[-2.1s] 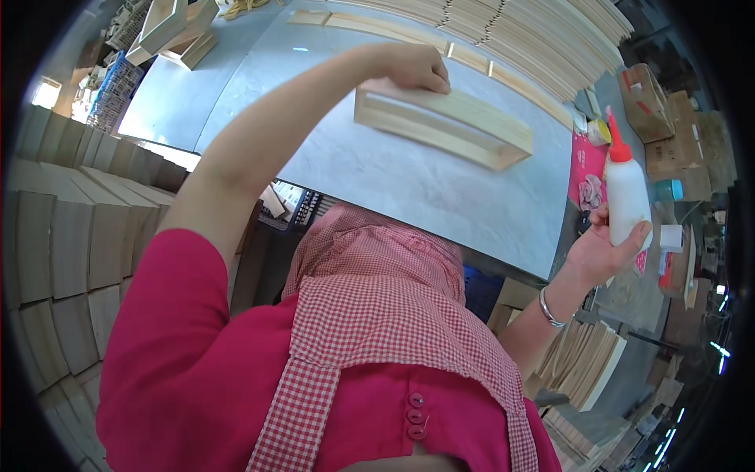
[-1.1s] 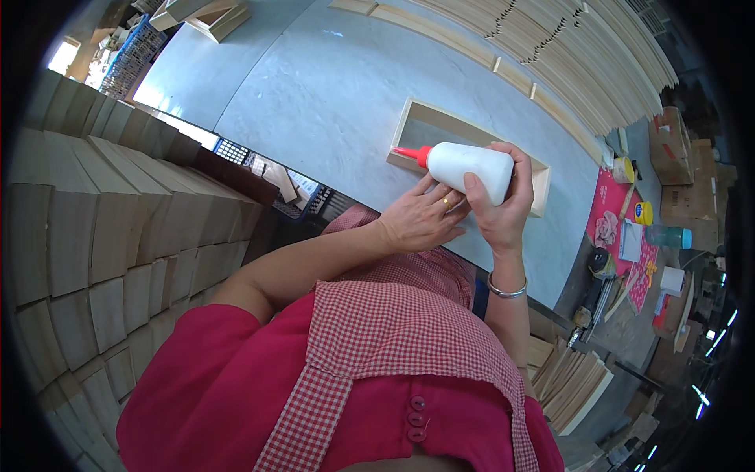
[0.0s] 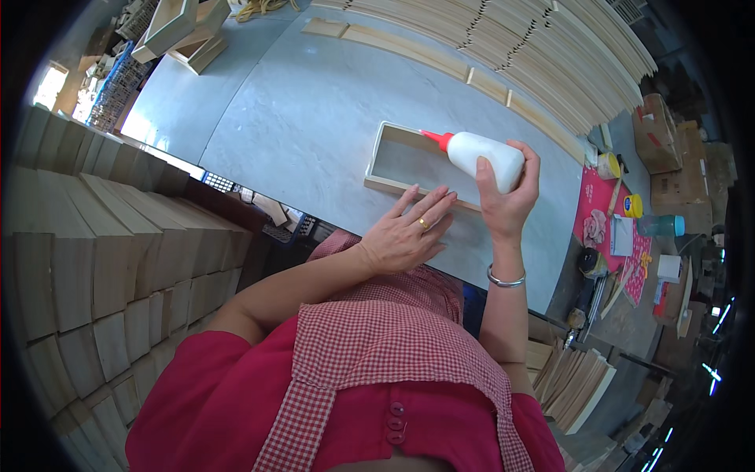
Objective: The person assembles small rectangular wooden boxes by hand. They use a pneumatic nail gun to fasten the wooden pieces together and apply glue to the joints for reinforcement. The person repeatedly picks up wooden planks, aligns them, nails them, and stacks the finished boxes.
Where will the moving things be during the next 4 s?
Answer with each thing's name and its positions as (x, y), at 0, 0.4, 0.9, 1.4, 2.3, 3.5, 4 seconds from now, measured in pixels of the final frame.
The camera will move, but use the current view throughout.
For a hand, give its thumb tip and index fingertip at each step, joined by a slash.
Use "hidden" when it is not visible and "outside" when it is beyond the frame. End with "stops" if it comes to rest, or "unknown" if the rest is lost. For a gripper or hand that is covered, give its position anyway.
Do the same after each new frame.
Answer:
white glue bottle with red nozzle: (481, 158) (532, 187) (565, 213) (566, 238) (437, 205) (555, 270) (578, 245)
left hand: (439, 249)/(447, 220) (435, 248)/(447, 220) (432, 246)/(443, 219) (434, 245)/(442, 218) (432, 257)/(432, 241) (430, 254)/(441, 233) (424, 254)/(435, 236)
right hand: (480, 161)/(511, 143) (531, 189)/(558, 179) (563, 213)/(589, 209) (564, 239)/(589, 234) (436, 211)/(471, 188) (556, 269)/(578, 265) (577, 249)/(588, 255)

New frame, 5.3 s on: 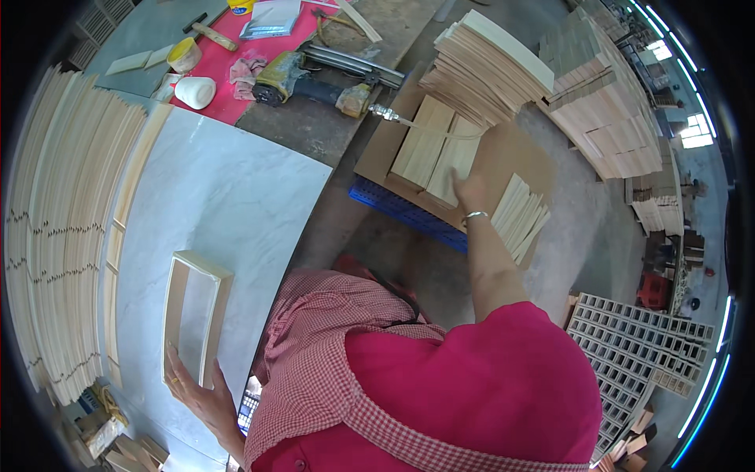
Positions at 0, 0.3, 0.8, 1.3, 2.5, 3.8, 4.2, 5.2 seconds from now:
bundle of thin wooden panels: (457, 159) (452, 153) (455, 153) (453, 157) (433, 147) (427, 140) stops
translucent air hose: (446, 133) (446, 133) (446, 133) (446, 133) (446, 133) (452, 126) (455, 128) (388, 272)
left hand: (210, 365)/(170, 345) (214, 369)/(172, 355) (217, 367)/(177, 353) (216, 365)/(181, 347) (236, 348)/(204, 322) (235, 350)/(205, 325) (245, 350)/(215, 325) (349, 256)/(340, 252)
right hand: (454, 170)/(472, 175) (438, 171)/(467, 176) (433, 161)/(458, 158) (443, 178)/(452, 185) (427, 162)/(435, 159) (459, 99)/(473, 103) (469, 72)/(461, 77) (421, 278)/(425, 277)

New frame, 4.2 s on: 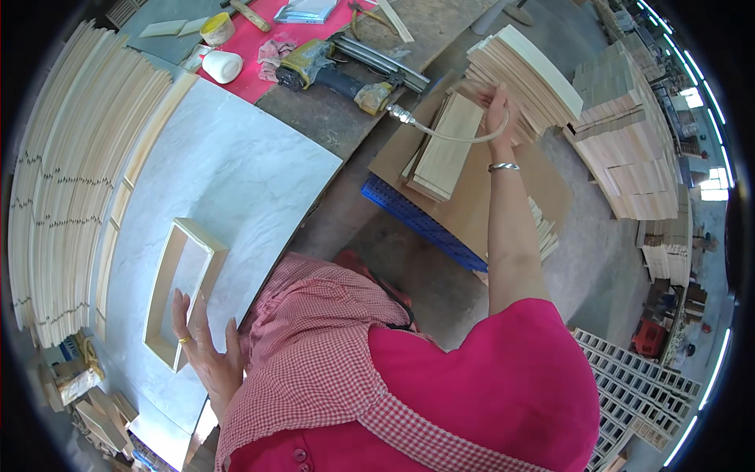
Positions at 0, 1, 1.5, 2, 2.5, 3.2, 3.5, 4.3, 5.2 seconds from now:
thin wooden base panel: (448, 144) (448, 144) (448, 144) (448, 144) (448, 144) (448, 144) (448, 144) (454, 136) (159, 304)
translucent air hose: (472, 139) (383, 270) (379, 271) (375, 285) (356, 235) (385, 270) (320, 258) stops
left hand: (227, 326)/(201, 296) (346, 252)/(338, 246) (340, 243)/(331, 236) (329, 239)/(329, 235) (330, 259)/(333, 247) (342, 260)/(356, 234) (319, 282)/(327, 254) (170, 379)/(164, 379) (134, 316)/(133, 281)
right hand: (497, 86)/(488, 91) (418, 286)/(422, 286) (445, 353)/(444, 342) (426, 294)/(416, 278) (391, 193)/(400, 194) (413, 237)/(419, 234) (406, 180)/(409, 176) (438, 143)/(470, 150) (224, 303)/(221, 283)

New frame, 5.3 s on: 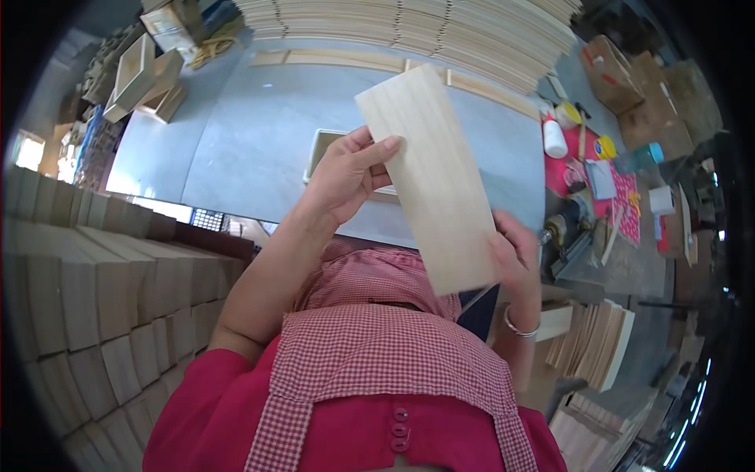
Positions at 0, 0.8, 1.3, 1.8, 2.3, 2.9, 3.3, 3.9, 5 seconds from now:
thin wooden base panel: (431, 179) (408, 145) (384, 161) (382, 165) (390, 171) (399, 163) (423, 160) (406, 159) (396, 162)
yellow pneumatic nail gun: (569, 229) (569, 229) (569, 229) (569, 229) (569, 229) (569, 229) (569, 229) (569, 229) (586, 216)
left hand: (395, 138)/(402, 128) (304, 183)/(296, 167) (308, 187)/(303, 177) (303, 187)/(298, 179) (300, 186)/(294, 180) (297, 180)/(294, 175) (392, 190)/(399, 162) (437, 201)/(438, 171) (447, 194)/(442, 168)
right hand: (489, 237)/(483, 205) (481, 199)/(489, 136) (460, 202)/(457, 143) (452, 206)/(451, 148) (478, 205)/(487, 189) (469, 208)/(474, 211) (476, 168)/(483, 165) (465, 160)/(470, 163) (573, 216)/(578, 218)

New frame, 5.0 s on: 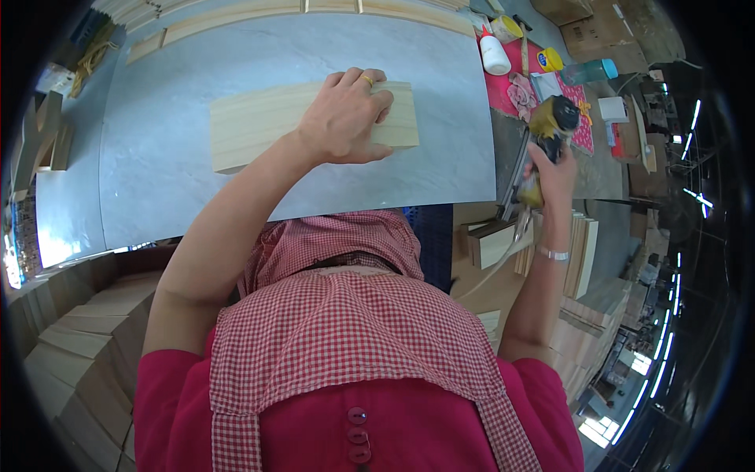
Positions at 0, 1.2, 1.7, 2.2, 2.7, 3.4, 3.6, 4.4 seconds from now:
rectangular wooden box frame: (313, 132) (316, 133) (315, 135) (316, 134) (315, 137) (333, 117) (357, 108) (351, 108)
thin wooden base panel: (313, 122) (312, 125) (311, 127) (312, 126) (312, 128) (330, 110) (354, 101) (347, 102)
yellow pneumatic nail gun: (545, 144) (491, 146) (487, 140) (482, 98) (484, 97) (500, 141) (492, 144) (487, 142)
left hand: (380, 142)/(369, 115) (393, 143)/(380, 116) (393, 143)/(381, 116) (393, 145)/(382, 116) (393, 146)/(383, 114) (286, 147)/(279, 110) (323, 136)/(311, 103) (310, 146)/(292, 103)
right hand: (530, 144)/(534, 144) (467, 157)/(478, 164) (465, 148)/(478, 157) (458, 105)/(476, 119) (460, 106)/(474, 114) (481, 154)/(491, 160) (472, 158)/(481, 162) (456, 160)/(467, 163)

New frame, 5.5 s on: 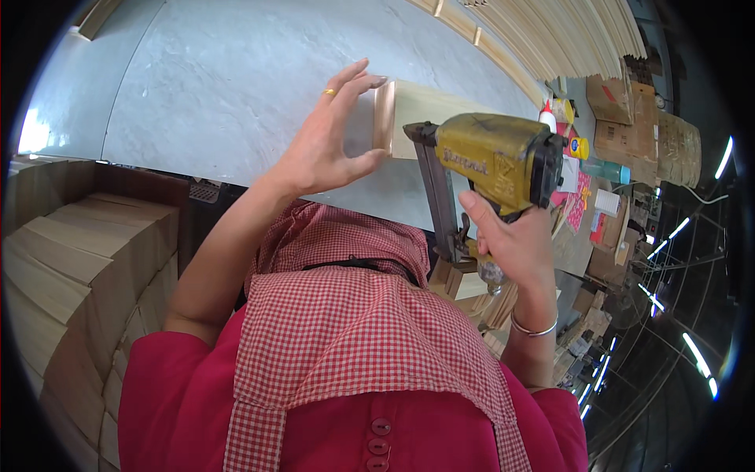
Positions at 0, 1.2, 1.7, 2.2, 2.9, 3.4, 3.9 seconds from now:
rectangular wooden box frame: (413, 123) (421, 125) (447, 129) (446, 132) (451, 113) (240, 83) (249, 76)
thin wooden base panel: (434, 118) (431, 124) (452, 127) (452, 131) (454, 101) (243, 85) (253, 85)
yellow pneumatic nail gun: (487, 171) (493, 104) (535, 115) (540, 130) (572, 187) (530, 205) hidden
left hand: (374, 149)/(380, 80) (392, 145)/(359, 83) (421, 150)/(421, 100) (434, 159)/(448, 120) (434, 128)/(426, 86) (192, 128)/(188, 120) (260, 193)/(263, 170)
right hand: (462, 200)/(470, 186) (479, 121)/(486, 120) (519, 127)/(523, 122) (528, 141)/(529, 140) (558, 189)/(561, 189) (523, 219)/(543, 212) (426, 162)/(436, 148)

